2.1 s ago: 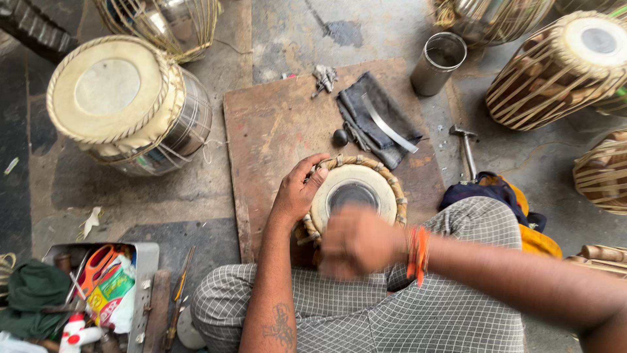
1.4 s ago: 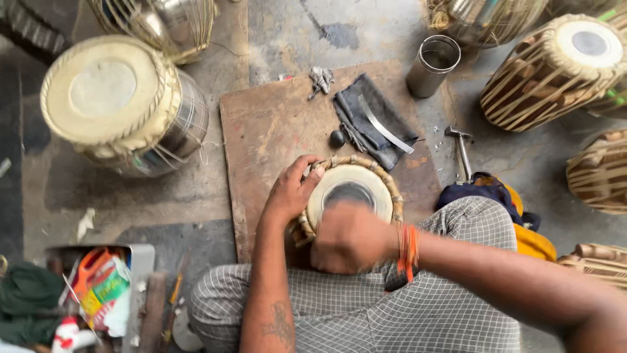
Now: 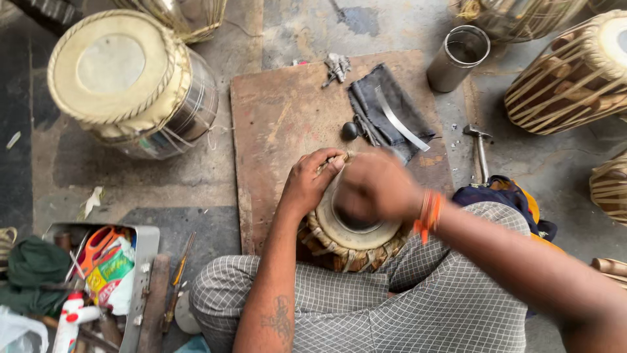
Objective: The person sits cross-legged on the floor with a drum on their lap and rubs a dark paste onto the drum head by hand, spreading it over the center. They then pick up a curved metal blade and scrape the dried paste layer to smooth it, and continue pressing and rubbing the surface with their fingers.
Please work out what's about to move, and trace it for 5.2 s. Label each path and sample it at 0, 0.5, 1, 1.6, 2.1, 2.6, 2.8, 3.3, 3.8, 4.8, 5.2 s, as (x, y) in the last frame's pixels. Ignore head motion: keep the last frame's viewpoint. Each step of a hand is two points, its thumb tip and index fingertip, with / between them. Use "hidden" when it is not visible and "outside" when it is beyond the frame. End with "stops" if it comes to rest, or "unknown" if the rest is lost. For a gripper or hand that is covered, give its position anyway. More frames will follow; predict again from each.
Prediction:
small tabla drum with black center: (357, 207) (357, 201) (357, 204) (360, 202) (358, 201) (366, 205) (367, 203) (365, 207) (370, 199) (361, 196) (361, 207)
right hand: (343, 224)/(346, 211) (339, 241)/(342, 224) (348, 223)/(352, 212) (345, 219)/(353, 201) (349, 231)/(341, 215) (342, 235)/(348, 225) (335, 243)/(345, 232) (337, 200)/(345, 189) (334, 241)/(334, 228) (333, 230)/(333, 215) (324, 216)/(336, 204)

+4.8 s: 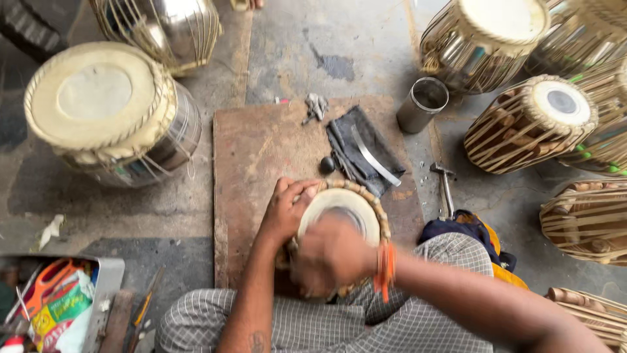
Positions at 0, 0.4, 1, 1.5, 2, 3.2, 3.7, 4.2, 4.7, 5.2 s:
left hand: (311, 193)/(315, 182) (312, 189)/(315, 183) (311, 187)/(313, 179) (311, 184)/(315, 180) (314, 186)/(311, 183) (319, 198)/(304, 190) (322, 194)/(319, 184) (321, 193)/(314, 192) (322, 199)/(321, 175) (323, 191)/(310, 188)
right hand: (311, 261)/(311, 246) (303, 247)/(315, 234) (303, 244)/(317, 235) (305, 252)/(311, 240) (316, 257)/(320, 244) (325, 262)/(327, 244) (333, 257)/(350, 245) (322, 280)/(332, 260) (322, 224)/(337, 217) (322, 262)/(338, 249)

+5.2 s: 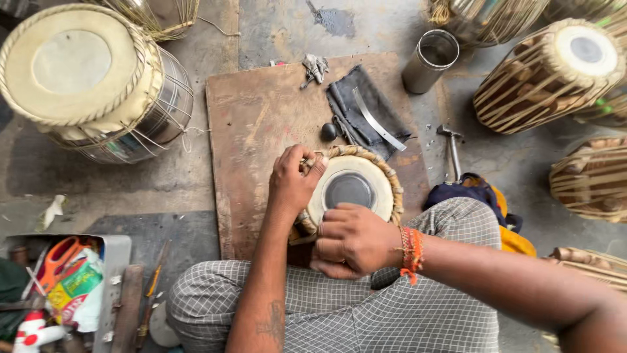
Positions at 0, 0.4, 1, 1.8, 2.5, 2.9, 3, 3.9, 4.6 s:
left hand: (325, 160)/(312, 157) (325, 163)/(303, 156) (324, 163)/(311, 158) (318, 163)/(314, 147) (320, 161)/(301, 164) (318, 162)/(300, 167) (318, 163)/(301, 168) (312, 161)/(305, 152) (307, 154)/(318, 155)
right hand: (326, 231)/(342, 218) (335, 226)/(338, 211) (325, 229)/(338, 216) (320, 205)/(334, 192) (329, 213)/(337, 200) (329, 222)/(342, 205) (329, 214)/(344, 200) (317, 234)/(312, 220) (307, 220)/(307, 207)

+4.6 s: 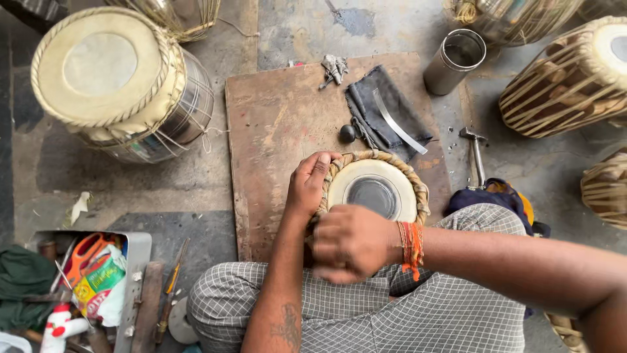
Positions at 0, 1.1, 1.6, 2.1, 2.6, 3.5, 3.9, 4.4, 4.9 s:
left hand: (325, 156)/(336, 157) (326, 151)/(335, 154) (322, 151)/(331, 157) (320, 153)/(327, 153) (321, 152)/(331, 156) (324, 155)/(328, 156) (322, 152)/(328, 158) (324, 151)/(329, 157) (321, 154)/(322, 163)
right hand: (326, 224)/(325, 211) (325, 191)/(329, 182) (321, 195)/(321, 184) (320, 192)/(319, 177) (326, 249)/(326, 219) (327, 204)/(325, 189) (326, 229)/(331, 212) (330, 199)/(336, 189) (322, 186)/(320, 178)

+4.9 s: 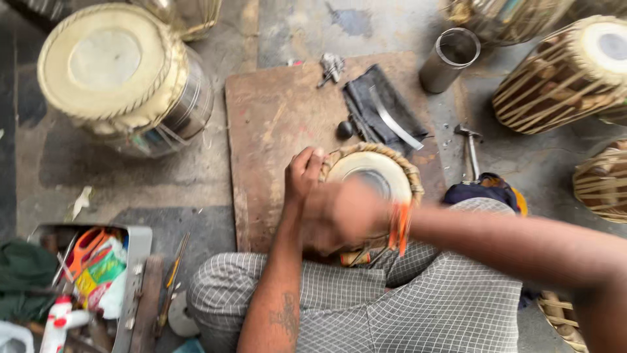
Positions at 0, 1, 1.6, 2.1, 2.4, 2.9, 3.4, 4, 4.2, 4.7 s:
left hand: (319, 149)/(320, 158) (319, 154)/(321, 160) (316, 152)/(320, 158) (318, 152)/(320, 158) (318, 152)/(319, 162) (314, 155)/(318, 161) (315, 153)/(317, 162) (331, 161)/(333, 145) (336, 160)/(341, 145) (325, 154)/(315, 155)
right hand: (320, 179)/(318, 172) (331, 179)/(330, 167) (322, 188)/(330, 179) (347, 224)/(353, 212) (348, 216)/(360, 206) (361, 200)/(372, 193) (334, 234)/(341, 223) (344, 210)/(359, 200) (345, 201)/(361, 193) (340, 206)/(346, 195)

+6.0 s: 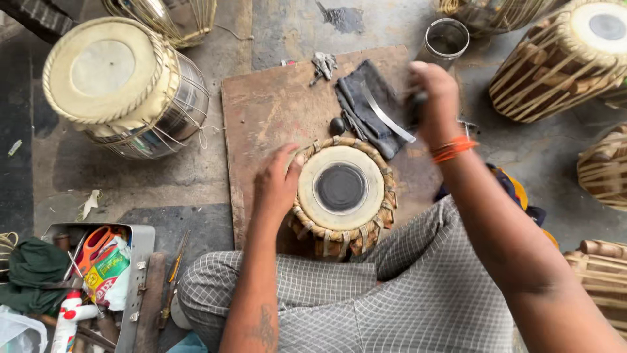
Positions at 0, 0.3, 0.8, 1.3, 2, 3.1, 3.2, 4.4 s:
large black polishing stone: (415, 106) (419, 160) (403, 166) (400, 177) (407, 172) stops
curved metal blade: (383, 117) (383, 117) (383, 117) (383, 117) (371, 109) (366, 116) (365, 116) hidden
dark gray cloth: (373, 107) (373, 107) (373, 107) (373, 107) (373, 107) (375, 100) (374, 103) (393, 84)
left hand: (299, 160)/(294, 144) (305, 221)/(267, 183) (363, 262)/(355, 210) (355, 251)/(319, 205) (355, 266)/(326, 209) (336, 154)/(325, 148) (336, 154)/(325, 147) (336, 162)/(327, 158)
right hand: (411, 81)/(407, 94) (398, 157)/(404, 153) (392, 183)/(395, 172) (397, 193)/(389, 176) (387, 145)/(394, 134) (377, 132)/(383, 126) (382, 124)/(388, 122) (444, 41)/(445, 36)

